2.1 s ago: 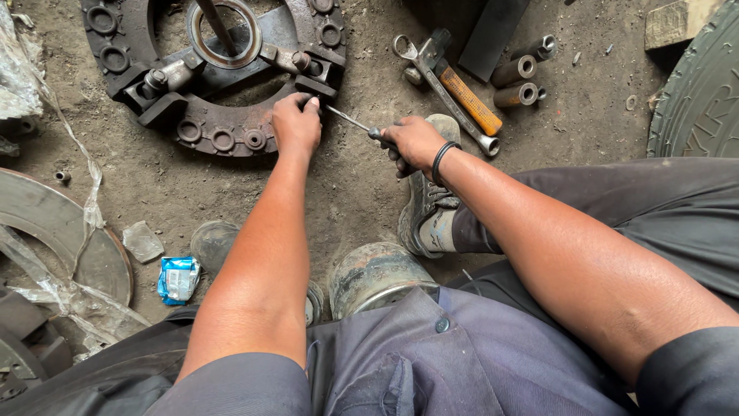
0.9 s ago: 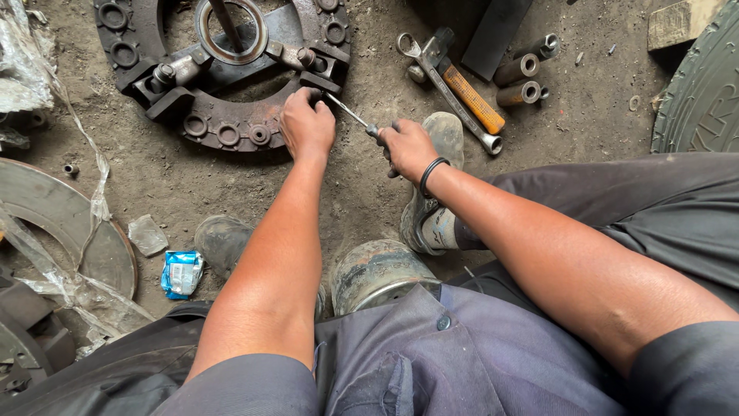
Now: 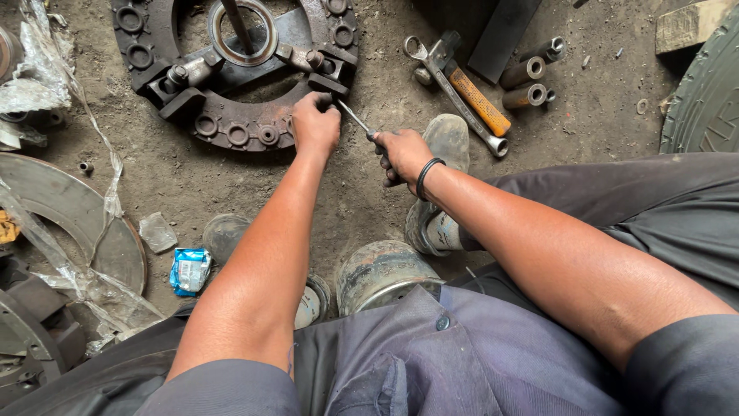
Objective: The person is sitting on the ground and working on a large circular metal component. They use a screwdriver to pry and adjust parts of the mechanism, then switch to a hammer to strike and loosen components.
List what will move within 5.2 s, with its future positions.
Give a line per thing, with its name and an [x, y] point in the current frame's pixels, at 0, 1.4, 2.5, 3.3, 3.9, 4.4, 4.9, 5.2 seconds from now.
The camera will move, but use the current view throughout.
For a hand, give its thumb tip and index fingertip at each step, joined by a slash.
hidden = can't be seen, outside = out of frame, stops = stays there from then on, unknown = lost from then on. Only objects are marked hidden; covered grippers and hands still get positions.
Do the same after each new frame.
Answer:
black-handled screwdriver: [372, 135] [333, 156] [334, 153] [348, 149] [379, 132] [360, 149] [360, 149] [365, 139]
left hand: [333, 107]/[329, 97] [330, 109]/[329, 93] [331, 102]/[329, 92] [344, 105]/[339, 96] [319, 89]/[321, 93] [326, 90]/[326, 95] [324, 87]/[317, 87] [323, 91]/[327, 96]
right hand: [376, 135]/[378, 150] [328, 164]/[326, 172] [328, 162]/[326, 170] [344, 159]/[342, 160] [377, 144]/[384, 144] [338, 105]/[340, 100] [332, 103]/[334, 89] [352, 135]/[359, 128]

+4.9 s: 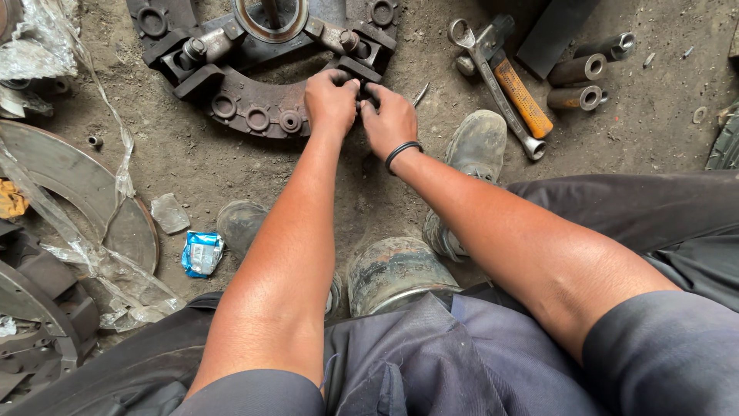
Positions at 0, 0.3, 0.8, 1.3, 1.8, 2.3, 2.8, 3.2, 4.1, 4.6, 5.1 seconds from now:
black-handled screwdriver: [413, 104] [395, 140] [405, 145] [410, 143] [421, 150] [418, 157] [412, 155] [382, 156] [365, 150] [379, 130] [390, 119]
circular metal clutch plate assembly: [264, 25] [264, 25] [264, 25] [264, 25] [264, 25] [264, 25] [264, 25] [264, 25] [264, 25] [264, 25] [282, 13]
left hand: [355, 80]/[347, 78] [355, 84]/[358, 90] [360, 84]/[363, 91] [364, 82]/[363, 89] [359, 93]/[353, 85] [368, 94]/[361, 101] [370, 97]/[360, 96] [362, 102]/[358, 96] [363, 108]/[362, 98] [375, 106]/[381, 117] outside
right hand: [363, 100]/[366, 83] [381, 135]/[390, 127] [396, 151]/[405, 139] [401, 150]/[409, 133] [409, 153]/[419, 105] [413, 163]/[416, 133] [401, 156]/[410, 136] [375, 163]/[381, 138] [358, 155]/[355, 146] [373, 125]/[363, 125] [381, 119]/[381, 126]

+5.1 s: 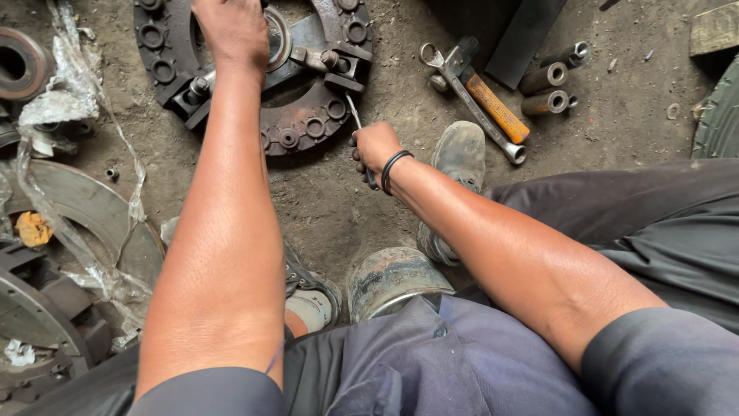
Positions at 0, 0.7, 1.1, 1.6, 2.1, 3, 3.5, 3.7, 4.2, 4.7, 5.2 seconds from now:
black-handled screwdriver: [361, 136] [413, 92] [405, 82] [399, 138] [411, 178] [400, 164] [383, 140] [382, 142] [386, 140] [397, 132] [386, 135]
circular metal clutch plate assembly: [252, 49] [259, 58] [264, 63] [260, 70] stops
right hand: [355, 138]/[355, 144] [398, 90]/[408, 94] [394, 95]/[402, 100] [412, 133]/[397, 125] [417, 147]/[417, 133] [406, 159]/[408, 145] [398, 130]/[398, 115] [397, 131]/[399, 118] [395, 134]/[399, 122] [403, 131]/[409, 121] [393, 128]/[405, 125]

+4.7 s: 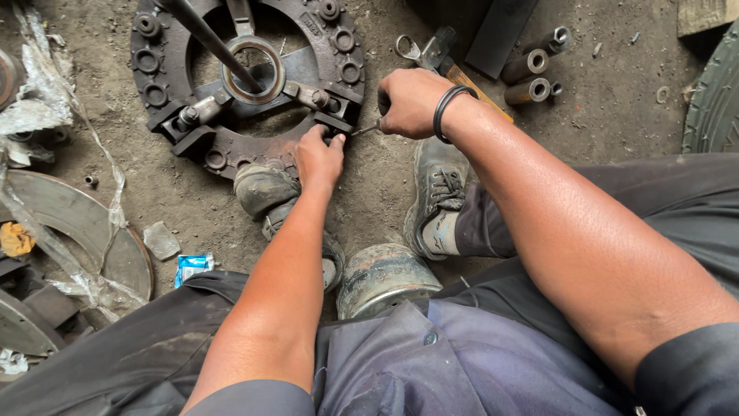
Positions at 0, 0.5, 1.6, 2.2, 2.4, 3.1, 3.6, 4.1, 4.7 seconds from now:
black-handled screwdriver: [379, 125] [368, 129] [398, 140] [401, 135] [399, 132] [416, 122] stops
hammer with orange handle: [465, 83] [465, 83] [465, 83] [465, 83] [465, 83] [467, 83] [487, 51] [398, 160] [410, 159]
silver ring wrench: [418, 60] [418, 60] [418, 60] [418, 60] [418, 60] [418, 60] [450, 91] [446, 107] [446, 107]
left hand: [341, 135]/[331, 131] [340, 135]/[330, 130] [343, 131]/[335, 137] [336, 129]/[343, 133] [335, 129]/[339, 133] [336, 133]/[341, 134] [332, 126]/[332, 131] [325, 125]/[320, 131] [333, 133]/[331, 141]
right hand: [387, 126]/[393, 117] [379, 125]/[390, 121] [410, 137]/[410, 142] [418, 132]/[415, 128] [413, 126]/[410, 123] [471, 89]/[478, 76] [472, 65]/[486, 37] [386, 162]/[387, 159] [405, 171]/[399, 163]

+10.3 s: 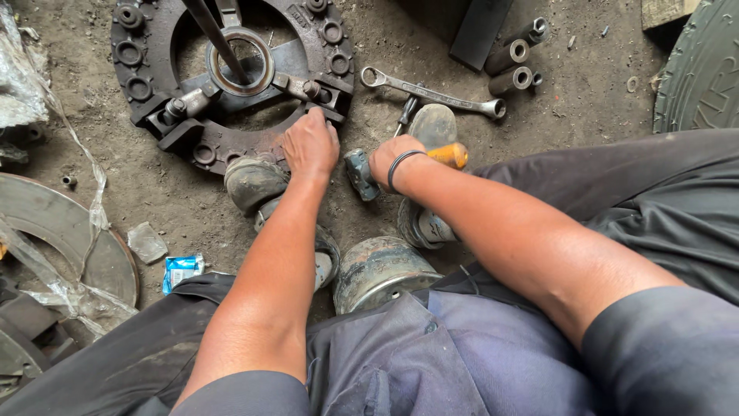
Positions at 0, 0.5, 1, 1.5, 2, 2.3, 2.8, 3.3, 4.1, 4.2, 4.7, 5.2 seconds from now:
hammer with orange handle: [398, 166] [376, 166] [347, 172] [345, 175] [349, 172] [352, 169] [350, 169] [353, 168] [404, 145] [405, 145] [405, 141] [407, 137]
left hand: [329, 123]/[319, 124] [305, 111]/[307, 113] [303, 105]/[305, 110] [306, 104]/[306, 110] [309, 106]/[307, 110] [309, 107]/[308, 111] [309, 108]/[306, 112] [307, 110]/[303, 111] [324, 124]/[323, 124] [324, 125]/[324, 124] [324, 123]/[322, 120] [328, 125]/[319, 126]
right hand: [388, 177]/[388, 171] [376, 178]/[373, 168] [347, 181]/[349, 168] [341, 183]/[346, 171] [338, 185]/[348, 169] [345, 183]/[352, 168] [350, 180]/[350, 168] [356, 176]/[353, 167] [400, 153]/[399, 146] [402, 154]/[400, 147] [400, 151]/[400, 144] [377, 148]/[375, 140]

